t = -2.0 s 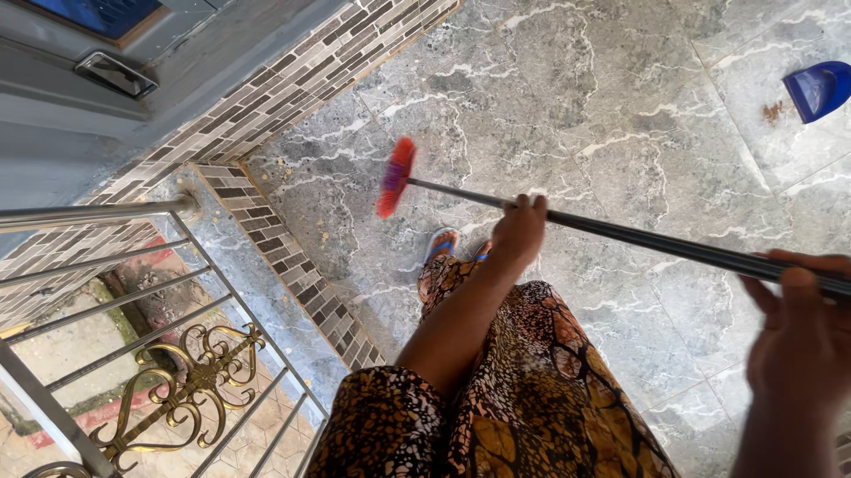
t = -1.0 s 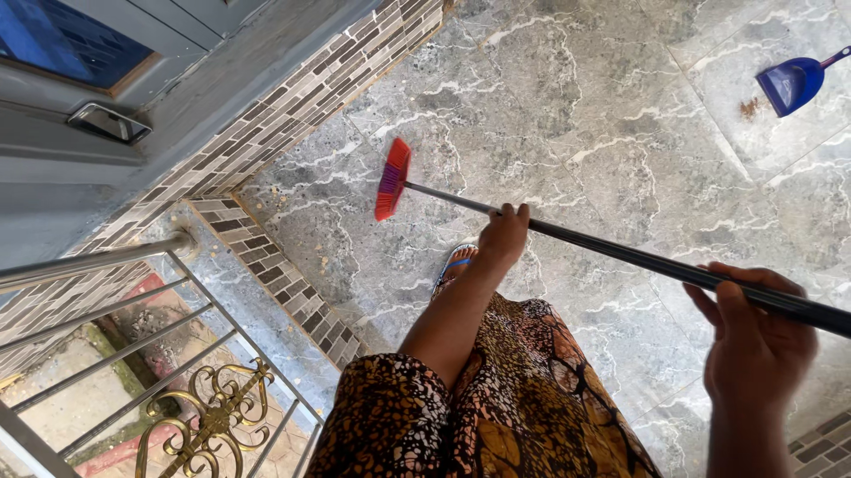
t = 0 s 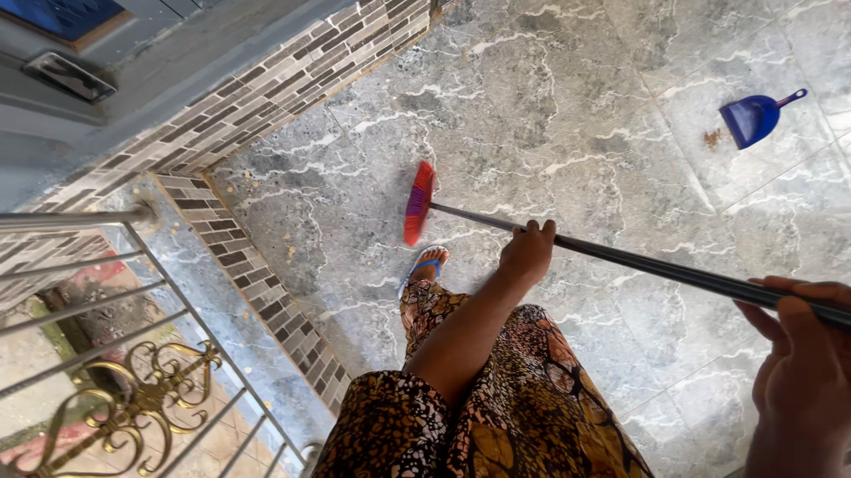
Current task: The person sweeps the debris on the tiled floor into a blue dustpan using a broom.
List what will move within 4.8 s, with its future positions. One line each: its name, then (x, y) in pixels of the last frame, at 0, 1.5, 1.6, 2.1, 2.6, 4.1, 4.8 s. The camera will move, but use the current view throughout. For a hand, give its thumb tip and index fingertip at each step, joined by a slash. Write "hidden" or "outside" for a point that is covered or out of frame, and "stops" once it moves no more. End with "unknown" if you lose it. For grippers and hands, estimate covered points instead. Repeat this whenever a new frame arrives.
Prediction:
red broom with long black handle: (572, 244) (590, 236) (573, 232) (610, 232) (589, 229) (613, 227) (603, 219)
left hand: (541, 248)/(544, 230) (559, 244)/(556, 226) (541, 238)/(538, 218) (577, 232)/(574, 220) (552, 232)/(553, 210) (574, 230)/(573, 214) (561, 222)/(561, 204)
right hand: (779, 304)/(783, 299) (845, 273)/(844, 266) (808, 273)/(814, 268) (839, 298)/(841, 294) (788, 293)/(796, 287) (833, 266)/(841, 263) (821, 266)/(832, 261)

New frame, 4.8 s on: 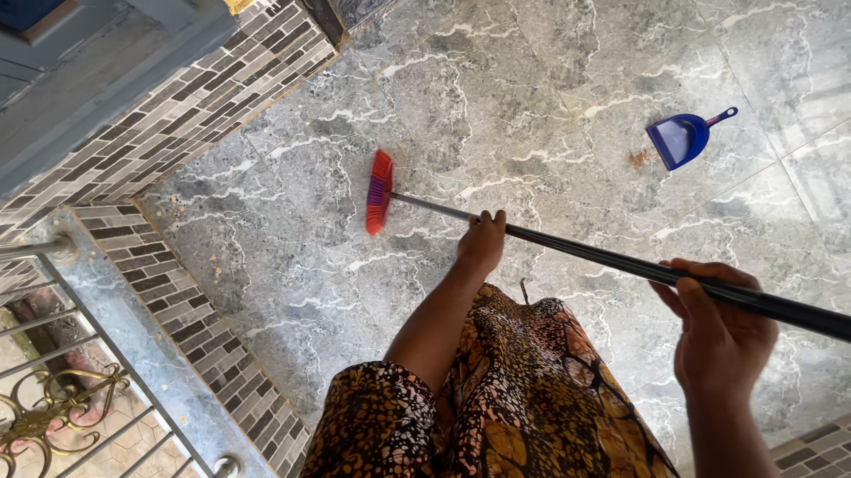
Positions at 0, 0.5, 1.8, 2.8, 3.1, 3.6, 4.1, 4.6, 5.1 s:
red broom with long black handle: (524, 234) (552, 223) (618, 228) (600, 211) (644, 226) (598, 226) (618, 230) (581, 222) (570, 206)
left hand: (497, 234)/(497, 215) (525, 224)/(524, 206) (589, 228)/(588, 213) (570, 212)/(571, 194) (612, 220)/(611, 202) (567, 225)/(566, 210) (591, 229)/(587, 216) (554, 228)/(554, 208) (546, 213)/(545, 193)
right hand: (697, 282)/(702, 277) (767, 282)/(778, 273) outside outside outside (843, 291)/outside outside (807, 274)/(804, 273) (812, 258)/(810, 250)

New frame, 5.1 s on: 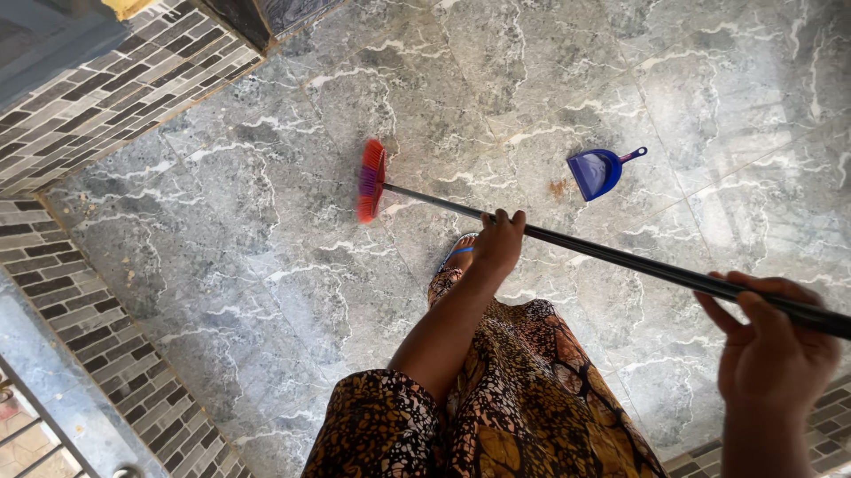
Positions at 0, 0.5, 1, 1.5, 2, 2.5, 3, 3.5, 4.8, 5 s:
red broom with long black handle: (541, 234) (610, 248) (645, 259) (630, 253) (644, 259) (670, 274) (626, 274) (595, 267) (582, 259) (561, 255)
left hand: (515, 235)/(515, 216) (579, 242)/(581, 227) (608, 250)/(613, 235) (595, 246)/(602, 232) (604, 252)/(610, 236) (627, 264)/(636, 247) (588, 263)/(593, 248) (565, 258)/(566, 245) (554, 257)/(553, 243) (535, 253)/(535, 239)
right hand: (756, 301)/(755, 294) outside outside outside outside outside (841, 385)/(850, 380) (816, 366)/(826, 359) (827, 343)/(829, 331) (767, 322)/(768, 320)

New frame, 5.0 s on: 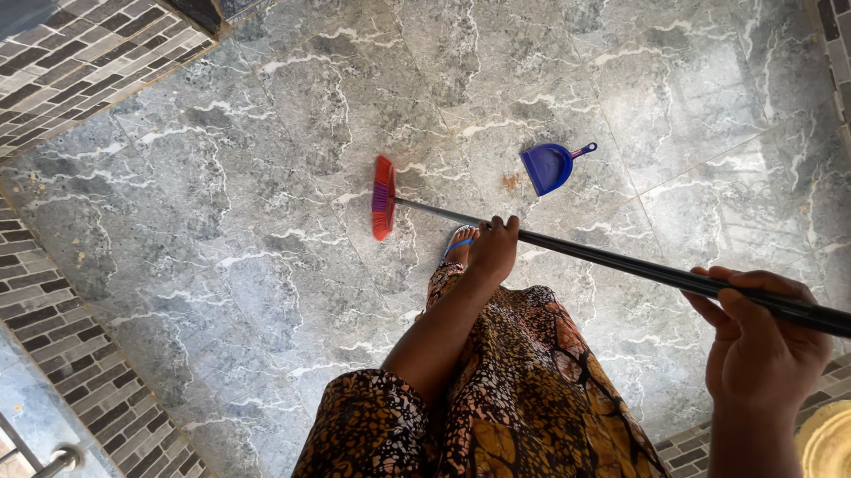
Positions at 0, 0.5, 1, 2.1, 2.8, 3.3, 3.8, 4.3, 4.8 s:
red broom with long black handle: (537, 239) (559, 231) (570, 225) (586, 253) (574, 240) (559, 252) (574, 246) (533, 241) (471, 266)
left hand: (511, 239)/(510, 225) (535, 228)/(533, 212) (543, 218)/(550, 201) (560, 247)/(561, 231) (553, 241)/(548, 227) (537, 257)/(530, 243) (553, 250)/(544, 235) (517, 241)/(511, 226) (467, 269)/(458, 252)
right hand: (739, 293)/(741, 291) (790, 309)/(788, 304) (752, 313)/(760, 307) (810, 337)/(809, 337) (774, 280)/(809, 268) (750, 265)/(798, 250) (788, 260)/(808, 247) (700, 246)/(741, 237) (582, 263)/(604, 254)

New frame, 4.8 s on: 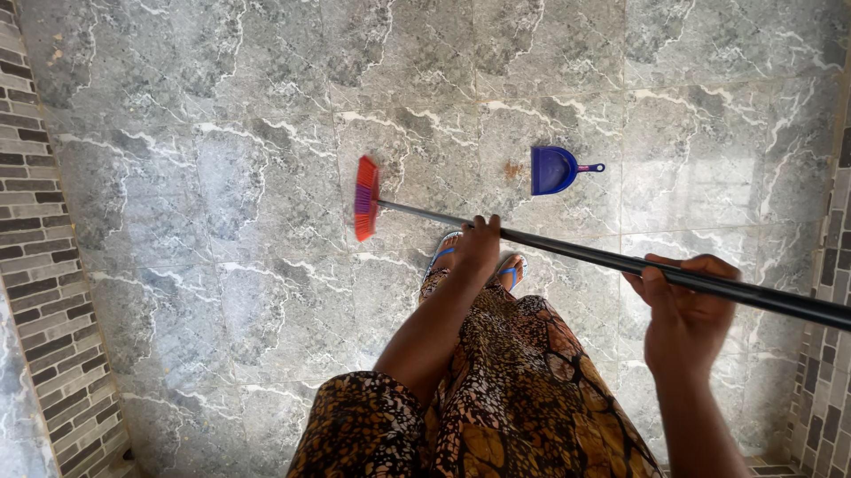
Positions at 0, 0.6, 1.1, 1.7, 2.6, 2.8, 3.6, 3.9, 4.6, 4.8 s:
red broom with long black handle: (519, 238) (501, 232) (517, 218) (557, 228) (506, 220) (526, 221) (562, 237) (544, 238) (510, 240) (506, 244)
left hand: (496, 242)/(496, 223) (482, 234)/(481, 220) (496, 222)/(493, 204) (530, 227)/(529, 211) (485, 224)/(485, 205) (503, 223)/(504, 205) (538, 235)/(540, 218) (518, 240)/(518, 221) (492, 243)/(489, 228) (490, 250)/(490, 231)
right hand: (658, 273)/(687, 273) (648, 260)/(676, 259) (685, 252)/(708, 259) (750, 284)/(778, 286) (652, 252)/(678, 251) (675, 259)/(702, 261) (727, 288)/(759, 293) (722, 268)/(750, 274) (672, 247)/(699, 242) (641, 255)/(667, 248)

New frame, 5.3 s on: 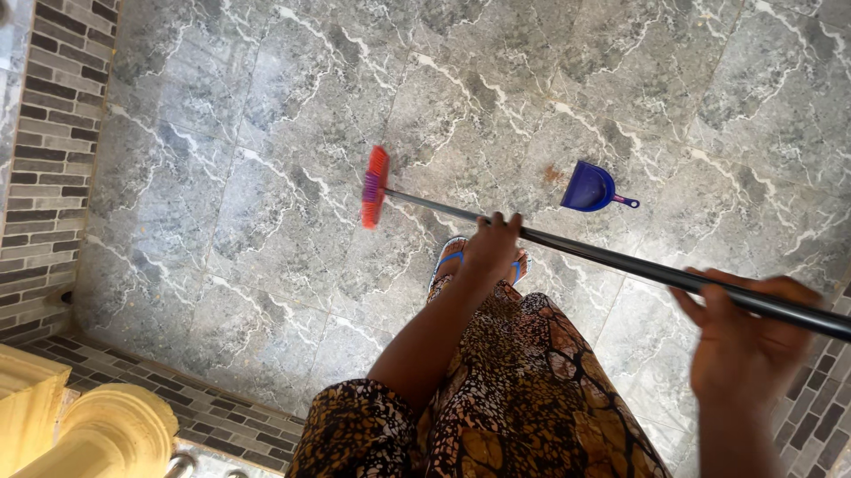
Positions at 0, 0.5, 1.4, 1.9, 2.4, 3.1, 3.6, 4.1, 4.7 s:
red broom with long black handle: (537, 236) (541, 240) (527, 245) (559, 247) (543, 238) (558, 249) (553, 252) (572, 252) (574, 240)
left hand: (512, 246)/(516, 221) (512, 244)/(520, 222) (506, 254)/(508, 231) (531, 251)/(534, 233) (522, 243)/(523, 220) (533, 256)/(535, 230) (532, 258)/(531, 237) (553, 260)/(549, 236) (552, 244)/(549, 224)
right hand: (715, 290)/(742, 292) (708, 296)/(742, 298) (699, 294)/(727, 299) (726, 297)/(763, 300) (690, 286)/(727, 283) (714, 299)/(750, 300) (724, 296)/(754, 298) (769, 298)/(807, 295) (763, 267)/(799, 268)

